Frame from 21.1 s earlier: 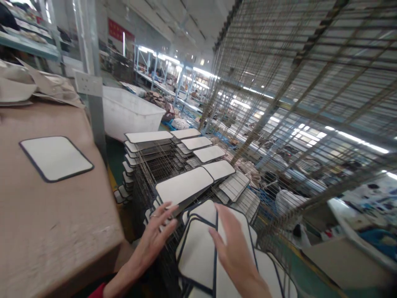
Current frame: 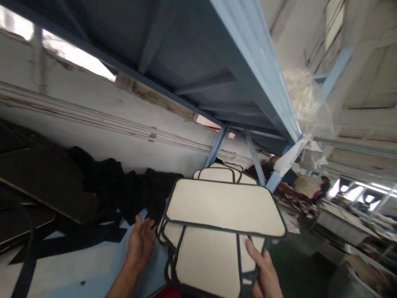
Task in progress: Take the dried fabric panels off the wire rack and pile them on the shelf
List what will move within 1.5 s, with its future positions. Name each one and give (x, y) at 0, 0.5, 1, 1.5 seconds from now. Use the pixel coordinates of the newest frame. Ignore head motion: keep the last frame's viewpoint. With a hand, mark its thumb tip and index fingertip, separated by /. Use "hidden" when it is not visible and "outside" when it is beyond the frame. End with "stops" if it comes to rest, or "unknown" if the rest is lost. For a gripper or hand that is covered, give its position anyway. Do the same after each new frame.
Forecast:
stack of white fabric panels with dark edges: (218, 232) (215, 204) (224, 207) (227, 206)
left hand: (139, 219)/(147, 216) (203, 203)/(193, 194) (211, 204)/(198, 196) (213, 207)/(202, 198)
right hand: (247, 231)/(245, 227) (223, 208)/(226, 200) (237, 206)/(240, 199) (236, 206)/(240, 200)

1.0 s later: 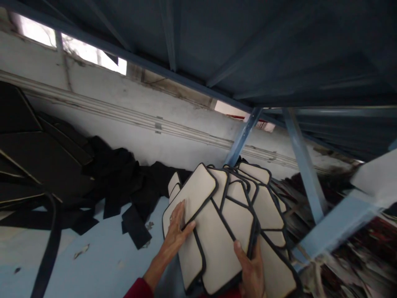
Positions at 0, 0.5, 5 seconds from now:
right hand: (235, 240)/(251, 226) (230, 241)/(237, 231) unknown

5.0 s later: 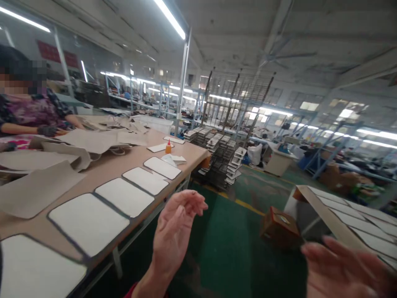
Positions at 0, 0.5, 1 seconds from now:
left hand: (182, 205)/(194, 193) (228, 140)/(231, 140) (229, 149)/(228, 147)

